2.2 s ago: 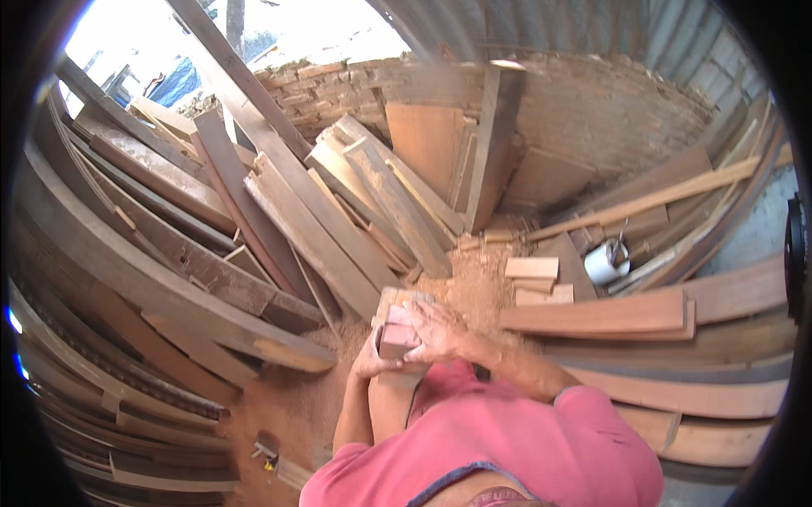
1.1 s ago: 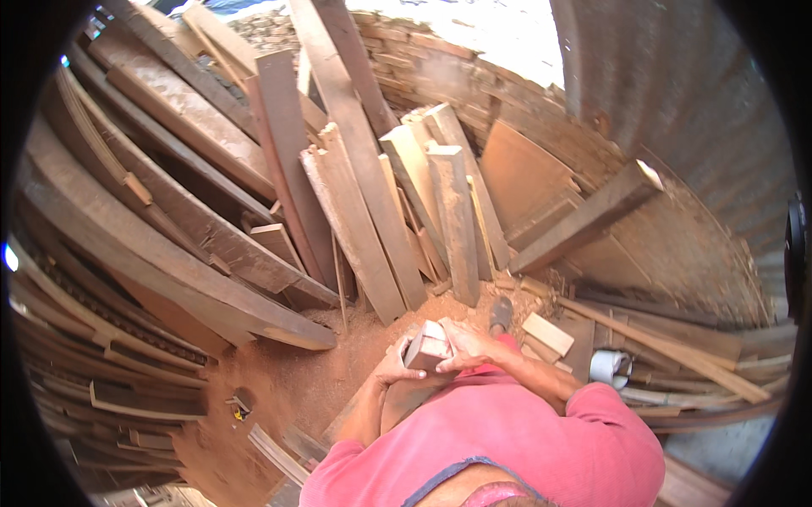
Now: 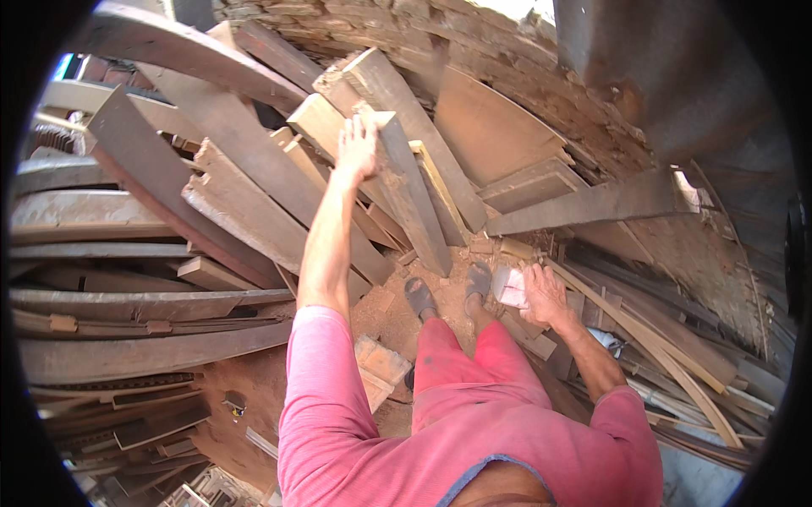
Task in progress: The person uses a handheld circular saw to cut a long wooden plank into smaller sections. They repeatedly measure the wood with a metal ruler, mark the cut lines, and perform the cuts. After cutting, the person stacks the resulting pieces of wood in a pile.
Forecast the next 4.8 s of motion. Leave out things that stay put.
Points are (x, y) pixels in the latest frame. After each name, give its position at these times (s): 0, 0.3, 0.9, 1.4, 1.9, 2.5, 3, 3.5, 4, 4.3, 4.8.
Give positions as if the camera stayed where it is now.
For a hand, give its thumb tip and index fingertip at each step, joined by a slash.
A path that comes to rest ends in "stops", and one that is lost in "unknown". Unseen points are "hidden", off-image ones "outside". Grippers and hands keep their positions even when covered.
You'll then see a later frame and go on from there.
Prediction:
short reddish wood block: (510, 286) (510, 278) (480, 258) (452, 239) (468, 253) (451, 262) (451, 262) (451, 262) (451, 262) (472, 262) (459, 262)
thick grey-brown plank: (409, 190) (404, 193) (387, 232) (390, 304) (410, 330) (416, 330) (419, 333) (417, 327) (402, 320) stops
short notched plank with two pale tenons: (439, 193) (439, 193) (439, 193) (439, 193) (439, 193) (439, 193) (426, 198) (382, 255) (374, 231) stops
left hand: (376, 169)/(369, 116) (372, 156)/(380, 108) (352, 239)/(347, 185) (373, 342)/(359, 309) (404, 386)/(401, 366) (418, 383)/(415, 360) (423, 385)/(418, 364) (417, 368)/(415, 348) (405, 362)/(396, 337) (405, 375)/(377, 341) (398, 372)/(379, 336)
right hand: (527, 307)/(528, 276) (526, 312)/(532, 282) (509, 284)/(503, 252) (487, 250)/(475, 232) (483, 288)/(479, 275) (463, 254)/(468, 229) (421, 174)/(424, 152) (382, 251)/(377, 227) (489, 252)/(503, 249) (498, 281)/(494, 286) (474, 258)/(472, 264)

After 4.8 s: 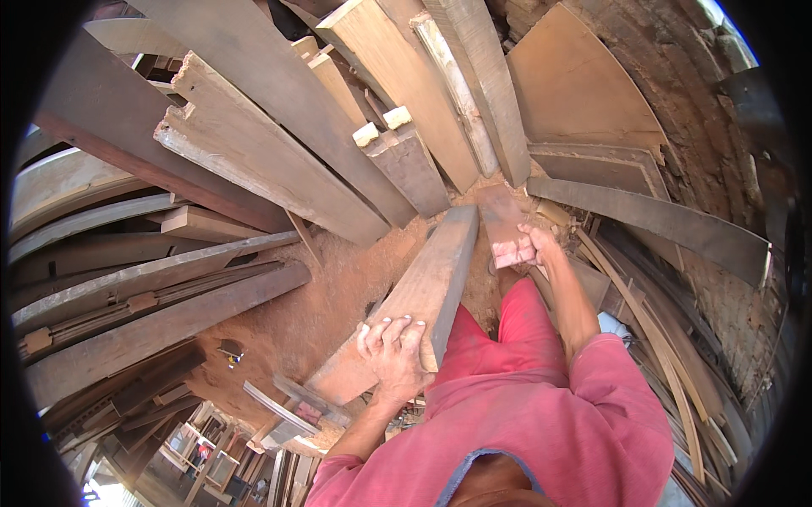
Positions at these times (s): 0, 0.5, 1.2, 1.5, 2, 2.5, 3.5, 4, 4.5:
short reddish wood block: (506, 228) (491, 166) (491, 166) (491, 166) (491, 166) (491, 166) hidden hidden hidden
thick grey-brown plank: (431, 285) (433, 267) (444, 144) (444, 144) (444, 144) (444, 144) (444, 144) (444, 144) hidden
left hand: (432, 361)/(420, 326) (440, 329)/(427, 284) (430, 164)/(416, 127) (475, 252)/(468, 224) (464, 351)/(448, 340) (388, 441)/(396, 439) outside (466, 408)/(474, 397) (499, 389)/(509, 368)
right hand: (520, 223)/(514, 228) (519, 208)/(518, 214) (537, 260)/(538, 266) (547, 286)/(547, 285) (551, 256)/(555, 257) (484, 265)/(489, 258) (470, 255)/(480, 246) (429, 282)/(423, 268) (402, 327)/(389, 312)

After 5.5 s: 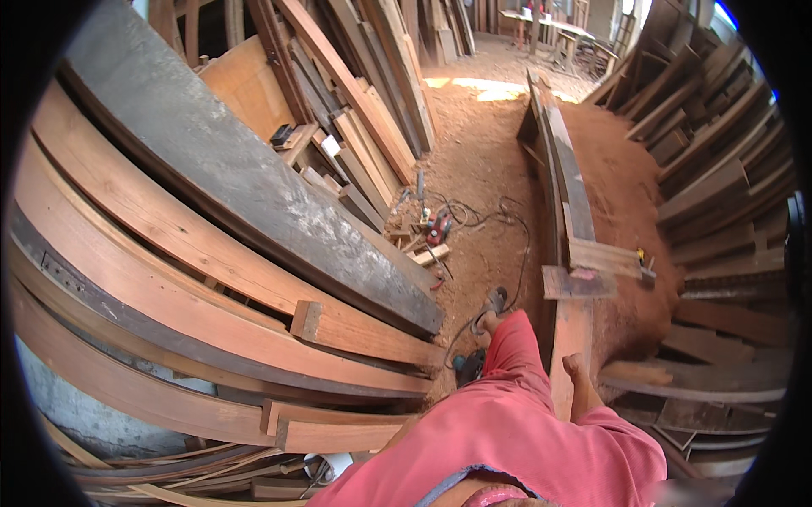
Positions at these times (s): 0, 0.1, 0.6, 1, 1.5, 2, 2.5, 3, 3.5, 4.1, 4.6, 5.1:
wooden saw guide jig: (604, 259) (604, 259) (604, 259) (604, 259) (604, 259) (604, 259) (604, 259) (604, 259) (610, 263) (571, 181) (560, 210) (554, 211)
left hand: (418, 421)/(416, 429) (420, 404)/(419, 413) (385, 299)/(394, 312) (377, 299)/(383, 312) (429, 245)/(431, 261) (471, 172)/(480, 184) (525, 32)/(547, 47) (592, 108)/(596, 110) (560, 167)/(577, 171) (563, 170)/(565, 174) (557, 160)/(568, 166) (553, 163)/(570, 170)
right hand: (567, 362)/(569, 367) (563, 330)/(567, 333) (522, 207)/(525, 207) (522, 228)/(526, 230) (568, 216)/(577, 217) (579, 226)/(586, 232) (577, 216)/(582, 229) (568, 220)/(561, 226) (563, 261)/(548, 270) (551, 222)/(549, 221) (551, 238)/(547, 231) (546, 240)/(548, 234)

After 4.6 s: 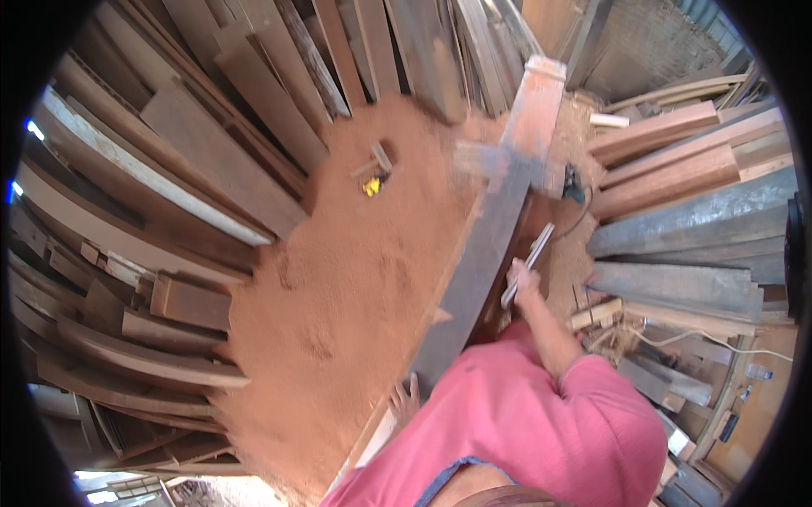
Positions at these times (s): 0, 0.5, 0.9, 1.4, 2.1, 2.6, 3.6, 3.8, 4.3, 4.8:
long plank with dark and reddish faces: (472, 279) (472, 279) (475, 276) (478, 261) (501, 218) (510, 224) (489, 217) stops
wooden saw guide jig: (529, 262) (522, 275) (511, 272) (518, 262) (533, 221) (537, 230) (525, 235) (524, 231) (549, 197) (535, 209)
left hand: (422, 393)/(412, 374) (436, 388)/(410, 368) (440, 394)/(409, 369) (443, 399)/(411, 360) (480, 344)/(447, 303) (469, 354)/(443, 308) (445, 342)/(418, 319) (441, 348)/(415, 324) (467, 311)/(454, 286) (457, 273)/(448, 281)
right hand: (516, 259)/(521, 268) (514, 266)/(506, 275) (503, 269)/(491, 270) (511, 258)/(501, 264) (508, 232)/(508, 239) (508, 239)/(509, 246) (507, 234)/(500, 239) (502, 235)/(496, 238) (530, 219)/(533, 226) (515, 219)/(501, 220)

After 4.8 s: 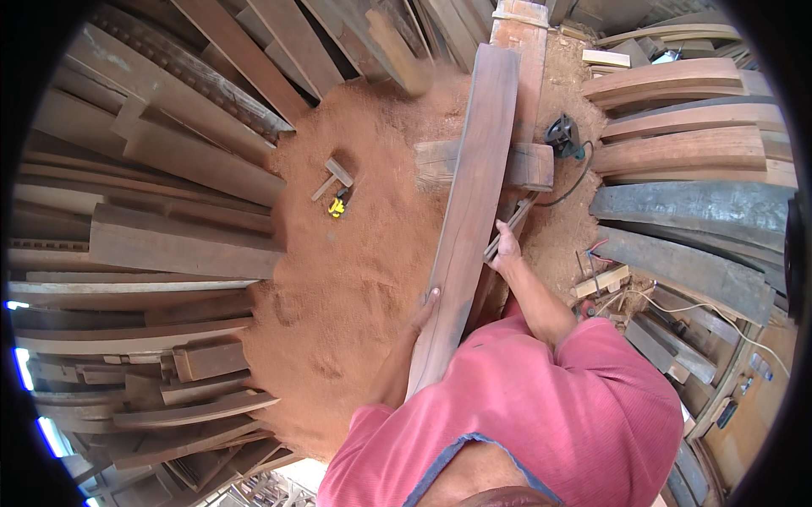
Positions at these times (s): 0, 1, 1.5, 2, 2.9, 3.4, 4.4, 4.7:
long plank with dark and reddish faces: (469, 215) (483, 193) (472, 214) (463, 248) (474, 216) (474, 216) (474, 201) (485, 205)
wooden saw guide jig: (511, 227) (566, 194) (614, 144) (510, 176) (457, 196) (447, 173) (449, 169) (456, 170)
left hand: (437, 291)/(432, 289) (487, 284)/(453, 251) (488, 290)/(467, 257) (470, 360)/(439, 347) (522, 272)/(490, 237) (509, 248)/(501, 215) (510, 249)/(503, 216) (517, 252)/(511, 219)
right hand: (494, 220)/(479, 219) (545, 212)/(547, 217) (585, 189)/(584, 185) (575, 204)/(565, 212) (514, 227)/(512, 227) (500, 208)/(498, 211) (501, 85)/(508, 98) (514, 89)/(519, 99)

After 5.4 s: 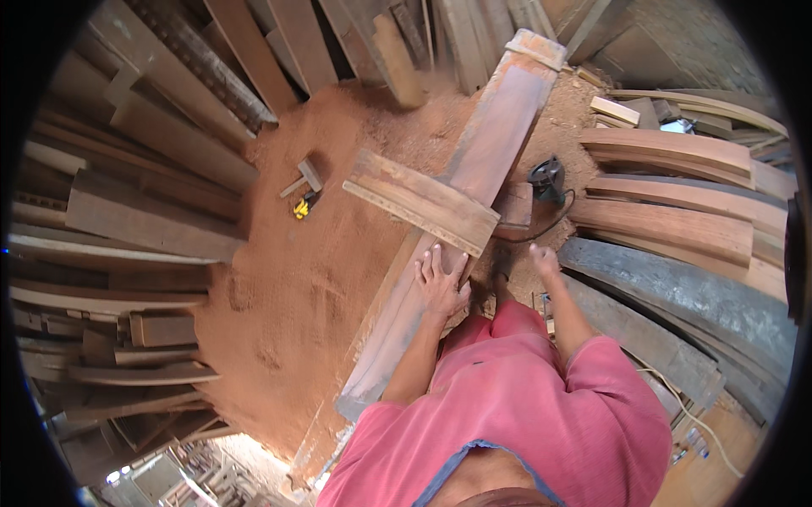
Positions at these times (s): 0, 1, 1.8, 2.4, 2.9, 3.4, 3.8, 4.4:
teal circular saw: (547, 180) (547, 180) (557, 181) (565, 181) (578, 258) (600, 279) (580, 261) (525, 235)
left hand: (466, 284)/(465, 255) (449, 296)/(445, 266) (454, 326)/(453, 307) (454, 321)/(455, 297) (457, 293)/(457, 261) (462, 283)/(462, 249) stops
right hand: (531, 246)/(534, 256) (547, 249)/(550, 256) (537, 220)/(538, 211) (561, 201)/(559, 198) (581, 264)/(580, 257) (598, 281)/(599, 270) (584, 267)/(583, 251) (534, 252)/(529, 233)

